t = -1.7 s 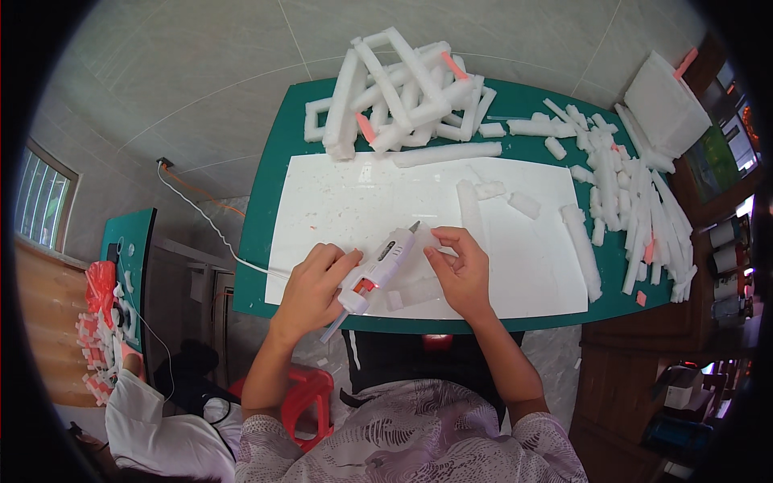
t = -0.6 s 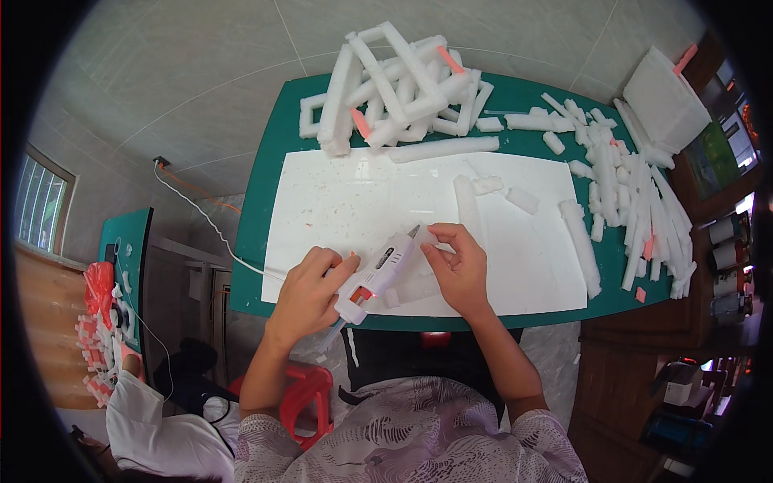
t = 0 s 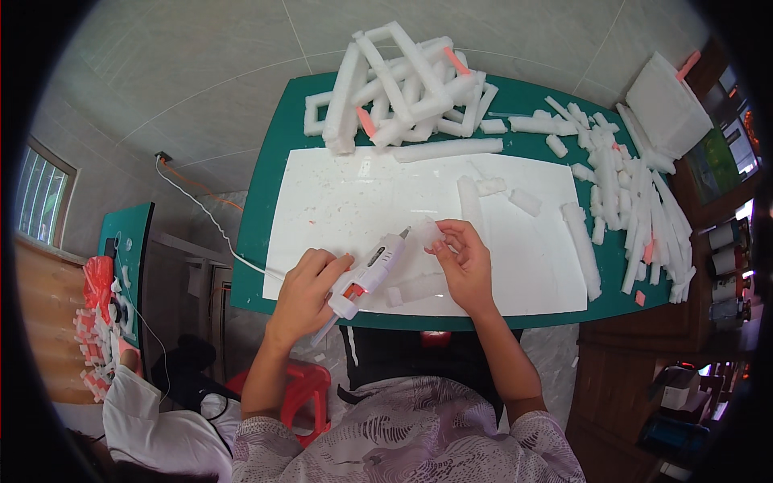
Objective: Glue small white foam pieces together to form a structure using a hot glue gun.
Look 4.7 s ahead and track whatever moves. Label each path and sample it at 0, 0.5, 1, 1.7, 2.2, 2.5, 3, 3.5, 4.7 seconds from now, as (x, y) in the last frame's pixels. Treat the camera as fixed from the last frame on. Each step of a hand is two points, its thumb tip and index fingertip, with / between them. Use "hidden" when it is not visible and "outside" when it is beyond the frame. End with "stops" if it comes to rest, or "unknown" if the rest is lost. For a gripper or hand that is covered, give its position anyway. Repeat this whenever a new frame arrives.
white hot glue gun: (368, 273) (373, 272) (373, 276) (364, 276) (327, 249) stops
small white foam block: (426, 234) (427, 234) (429, 236) (427, 235) (450, 224) (479, 217) (496, 263) (491, 269) (477, 272)
left hand: (348, 291)/(349, 257) (333, 290)/(352, 255) (352, 293)/(353, 257) (348, 290)/(345, 255) (298, 269)/(303, 237) (298, 276)/(300, 243) (402, 312)/(386, 270) (401, 308)/(391, 271) (407, 312)/(403, 276)
right hand: (435, 240)/(434, 224) (433, 242)/(433, 225) (432, 241)/(432, 225) (435, 241)/(434, 223) (456, 233)/(454, 214) (486, 226)/(482, 206) (506, 265)/(496, 247) (498, 280)/(487, 254) (486, 281)/(470, 262)

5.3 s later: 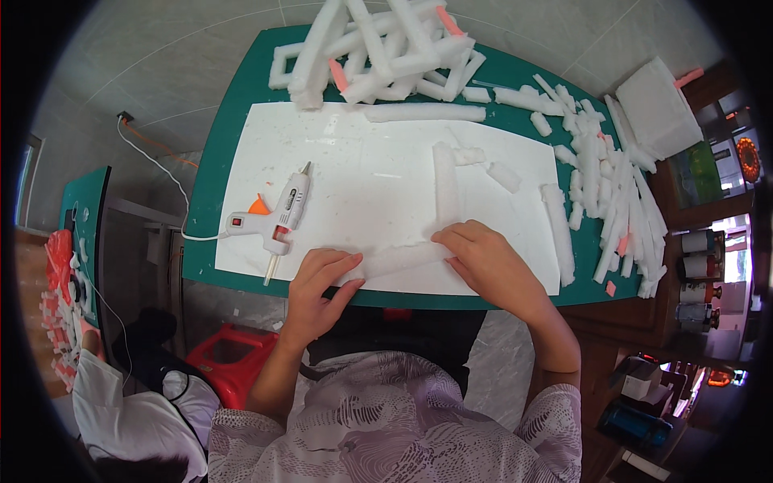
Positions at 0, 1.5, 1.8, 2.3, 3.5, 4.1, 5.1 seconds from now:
small white foam block: (441, 248) (433, 248) (432, 248) (441, 250) (445, 251) (452, 254) (460, 247)
white foam strip with end block: (399, 260) (400, 259) (400, 258) (405, 260) (396, 263) (400, 263) (418, 241)
long white foam strip: (444, 186) (444, 186) (444, 186) (444, 186) (418, 230) (476, 187) (476, 187)
left hand: (357, 281)/(356, 256) (352, 286)/(345, 252) (352, 282)/(347, 253) (351, 283)/(343, 254) (359, 281)/(339, 240) (357, 279)/(342, 242) (250, 240)/(262, 204)
right hand: (452, 256)/(437, 236) (451, 266)/(433, 245) (446, 265)/(432, 238) (458, 208)/(468, 172) (465, 248)/(451, 218) (453, 270)/(453, 222) (451, 258)/(457, 225)

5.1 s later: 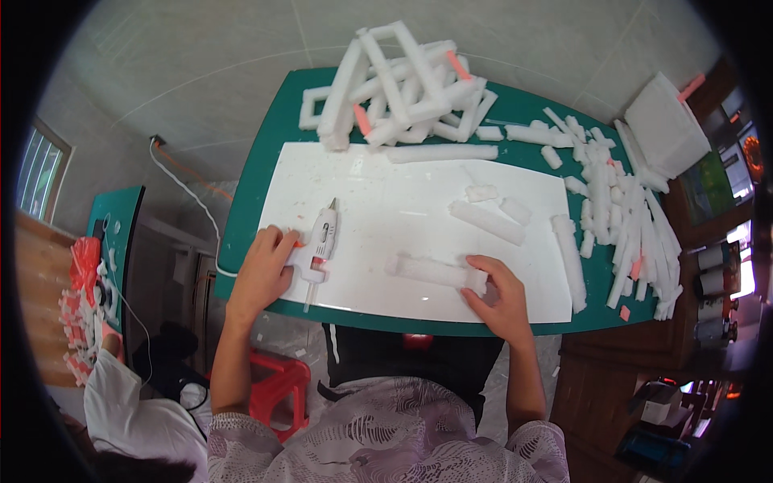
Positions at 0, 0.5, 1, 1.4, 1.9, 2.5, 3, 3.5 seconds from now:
white hot glue gun: (319, 244) (330, 290) (342, 296) (347, 299) (349, 300) (349, 306) (345, 306) (355, 309)
left hand: (281, 267)/(294, 235) (316, 308)/(318, 280) (328, 309)/(324, 279) (309, 309)/(326, 279) (307, 308)/(328, 281) (306, 315)/(326, 286) (303, 316)/(322, 286) (311, 319)/(329, 290)

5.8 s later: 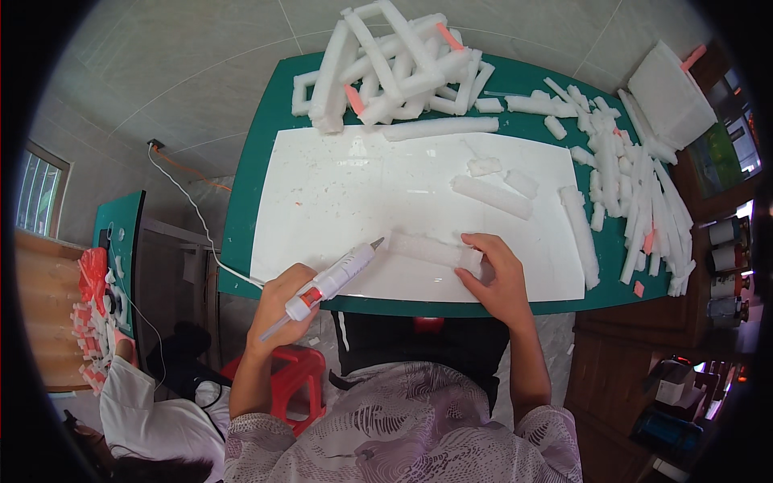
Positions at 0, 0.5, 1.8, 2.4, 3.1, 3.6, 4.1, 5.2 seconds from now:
white hot glue gun: (331, 280) (331, 284) (352, 318) (354, 321) (295, 264) (299, 249) stops
small white foam block: hidden (471, 257) (423, 273) (425, 273) (461, 250) (461, 245) (461, 245) hidden
white foam strip with end block: hidden (430, 249) (380, 250) (381, 251) (418, 245) stops
long white foam strip: (492, 197) (492, 197) (492, 197) (492, 197) (492, 197) (492, 197) (487, 196) (421, 231)
left hand: (314, 304)/(317, 282) (320, 305)/(321, 280) (342, 329)/(339, 305) (343, 332)/(339, 308) (271, 293)/(277, 264) (272, 281)/(278, 247) (378, 256)/(356, 207) (373, 245)/(375, 217)

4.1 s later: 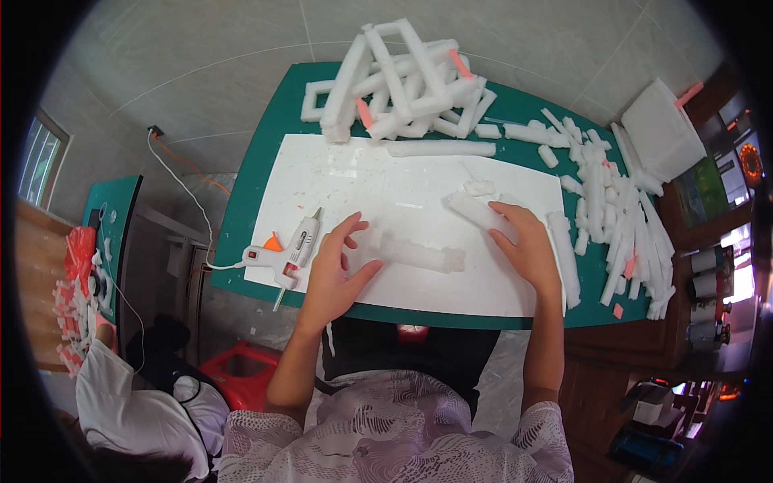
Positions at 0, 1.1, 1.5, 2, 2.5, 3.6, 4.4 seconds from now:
long white foam strip: (479, 215) (418, 242) (417, 244) (413, 246) (415, 246) (410, 252) (409, 253)
left hand: (373, 264)/(357, 215) (370, 253)/(374, 226) (369, 253)/(374, 226) (372, 244)/(369, 228) (375, 230)/(367, 222) (369, 239)/(357, 238) (367, 238)/(357, 238)
right hand: (493, 232)/(492, 206) (463, 245)/(453, 220) (466, 246)/(460, 236) (452, 252)/(448, 243) (452, 253)/(454, 253) (449, 255)/(457, 248) (448, 259)/(453, 248)

